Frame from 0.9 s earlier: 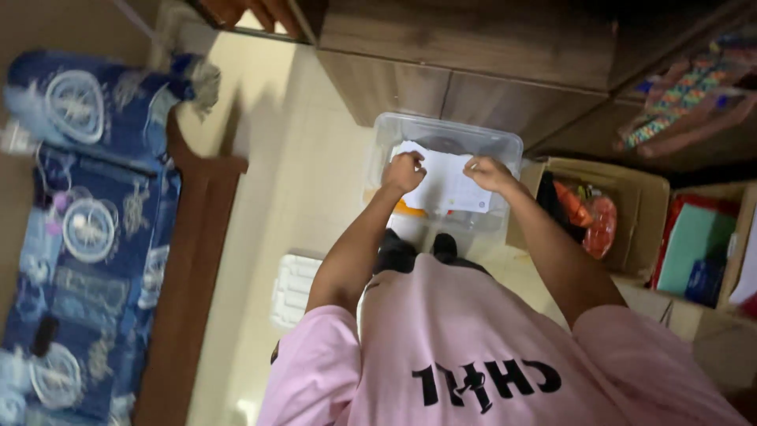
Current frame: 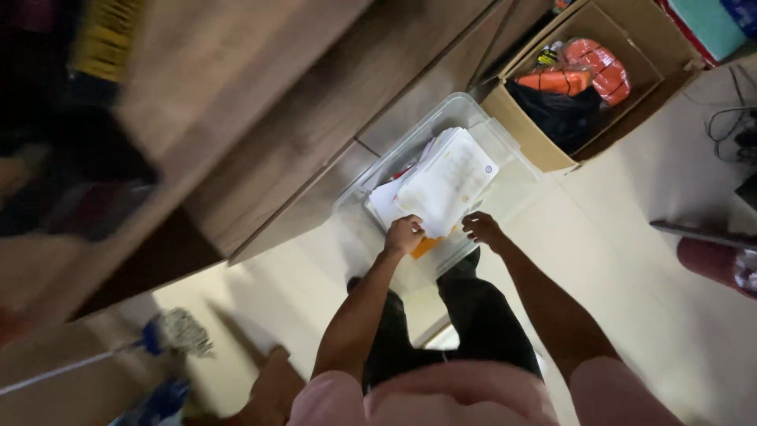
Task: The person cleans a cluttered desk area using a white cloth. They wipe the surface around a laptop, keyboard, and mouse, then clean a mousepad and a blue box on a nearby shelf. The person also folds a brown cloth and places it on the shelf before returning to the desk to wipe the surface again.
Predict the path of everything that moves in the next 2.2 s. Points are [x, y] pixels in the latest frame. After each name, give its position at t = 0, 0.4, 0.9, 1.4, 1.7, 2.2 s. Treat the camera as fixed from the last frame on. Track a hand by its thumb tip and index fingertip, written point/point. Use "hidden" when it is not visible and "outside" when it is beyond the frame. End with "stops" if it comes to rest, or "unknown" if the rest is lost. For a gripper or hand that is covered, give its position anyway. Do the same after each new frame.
stack of white papers: [446, 181] [453, 186] [464, 191] [463, 192] [475, 187] [470, 183]
left hand: [424, 230]/[421, 221] [422, 190]/[419, 174] [441, 180]/[438, 167] [433, 187]/[439, 170] [444, 183]/[448, 166] [443, 182]/[441, 164]
right hand: [464, 221]/[463, 220] [476, 205]/[481, 208] [493, 198]/[503, 205] [493, 198]/[504, 202] [501, 189]/[519, 197] [492, 180]/[511, 189]

